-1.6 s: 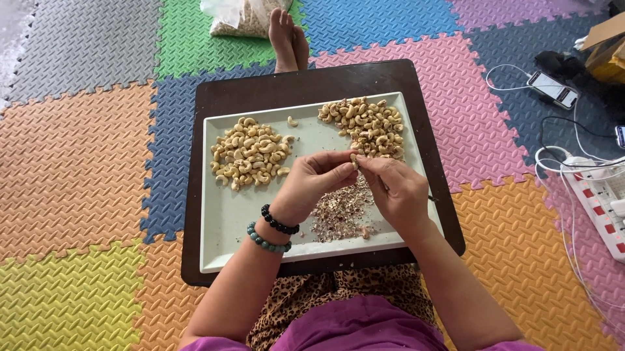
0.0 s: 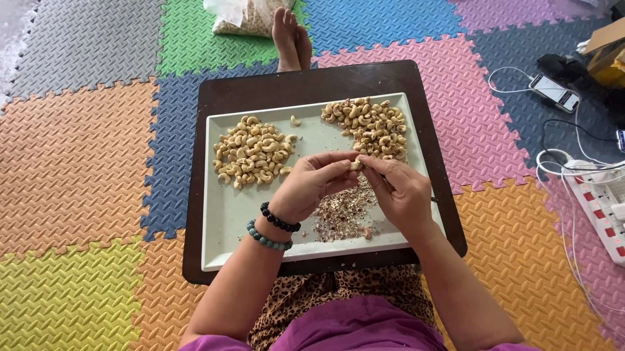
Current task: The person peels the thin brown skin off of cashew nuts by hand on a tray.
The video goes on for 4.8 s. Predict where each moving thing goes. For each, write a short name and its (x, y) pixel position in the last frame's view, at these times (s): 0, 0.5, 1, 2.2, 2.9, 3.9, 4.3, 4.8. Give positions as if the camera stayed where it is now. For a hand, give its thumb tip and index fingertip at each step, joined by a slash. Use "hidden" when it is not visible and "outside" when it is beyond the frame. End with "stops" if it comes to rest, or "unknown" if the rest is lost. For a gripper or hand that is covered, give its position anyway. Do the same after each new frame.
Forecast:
left hand: (345, 165)/(353, 156) (344, 166)/(353, 157) (350, 163)/(353, 147) (329, 112)/(332, 106) (349, 168)/(356, 152) (355, 174)/(354, 159) stops
right hand: (365, 168)/(361, 158) (364, 167)/(362, 157) (367, 165)/(364, 156) (373, 168)/(377, 165) (367, 172)/(367, 154) (360, 173)/(362, 158) stops

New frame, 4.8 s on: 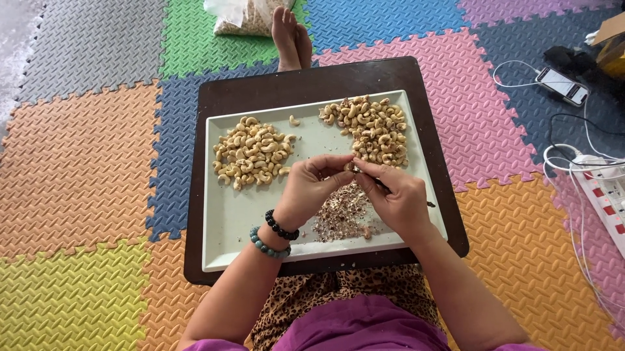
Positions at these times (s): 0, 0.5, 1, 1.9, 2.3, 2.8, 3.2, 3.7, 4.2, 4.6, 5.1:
left hand: (353, 177)/(350, 158) (355, 179)/(350, 160) (354, 177)/(350, 161) (352, 176)/(342, 144) (351, 174)/(342, 144) (348, 171)/(345, 141) (350, 174)/(343, 141) (349, 167)/(348, 149) (351, 170)/(353, 155) (351, 171)/(350, 159) (338, 157)/(347, 153)

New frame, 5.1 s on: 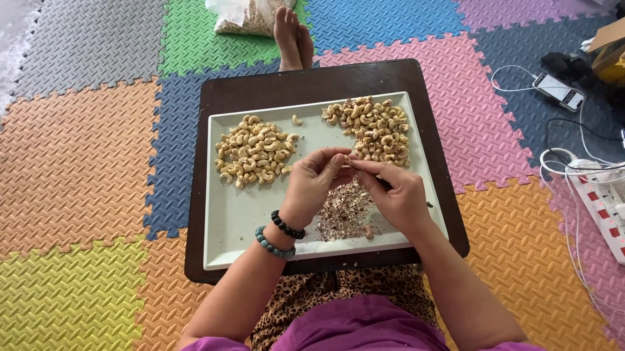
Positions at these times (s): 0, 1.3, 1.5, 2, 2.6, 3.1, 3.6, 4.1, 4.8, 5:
cashew nut: (348, 160) (348, 167) (348, 166) (348, 164) (349, 160) (350, 163) (351, 161) (352, 166) (359, 165) (356, 160)
left hand: (339, 155)/(348, 151) (345, 158)/(345, 156) (345, 156)/(345, 154) (343, 154)/(347, 155) (340, 155)/(346, 150) (341, 157)/(348, 154) (344, 159)/(349, 151) (345, 162)/(351, 154) (352, 168)/(353, 157) (351, 167)/(352, 152)
right hand: (355, 170)/(352, 160) (354, 176)/(347, 169) (356, 174)/(348, 167) (357, 169)/(351, 161) (359, 171)/(357, 157) (358, 171)/(357, 159) (368, 164)/(362, 154) (364, 168)/(357, 160) (364, 164)/(360, 154) (363, 170)/(362, 155)

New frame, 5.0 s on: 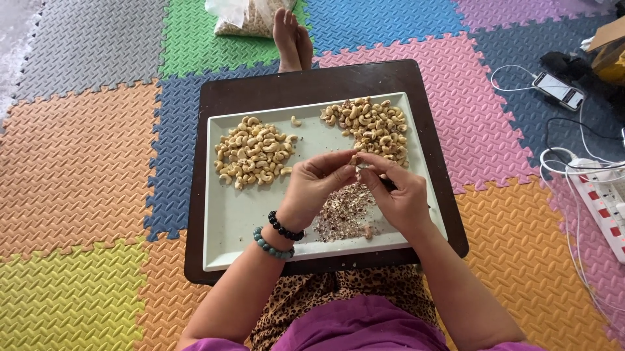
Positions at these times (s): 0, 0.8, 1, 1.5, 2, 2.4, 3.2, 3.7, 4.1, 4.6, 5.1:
cashew nut: (354, 161) (356, 164) (357, 162) (355, 162) (354, 159) (356, 164) (355, 162) (357, 163) (353, 163) (350, 171) (351, 173)
left hand: (350, 168)/(351, 153) (349, 169)/(351, 157) (351, 167)/(353, 148) (349, 169)/(352, 153) (348, 166)/(352, 150) (349, 169)/(354, 155) (350, 168)/(353, 154) (351, 168)/(353, 151) (342, 158)/(347, 150) stops

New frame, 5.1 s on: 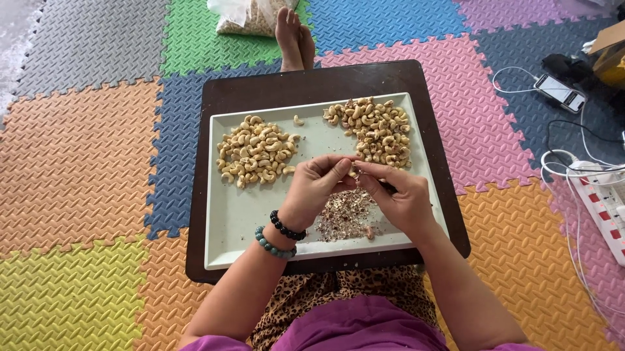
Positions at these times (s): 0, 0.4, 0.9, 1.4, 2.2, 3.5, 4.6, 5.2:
small dark peeling knife: (388, 186) (387, 186) (386, 187) (390, 182) (404, 175) (395, 180) stops
left hand: (346, 161)/(353, 159) (345, 161)/(351, 159) (344, 160)/(350, 159) (346, 158)/(354, 156) (281, 135)/(278, 122) (353, 154)/(359, 146) (352, 157)/(357, 149) (353, 159)/(356, 151)
right hand: (359, 176)/(359, 162) (357, 175)/(357, 163) (359, 175)/(356, 165) (366, 168)/(363, 159) (388, 159)/(387, 148) (374, 167)/(373, 151) (371, 168)/(369, 154) (369, 162)/(365, 156)

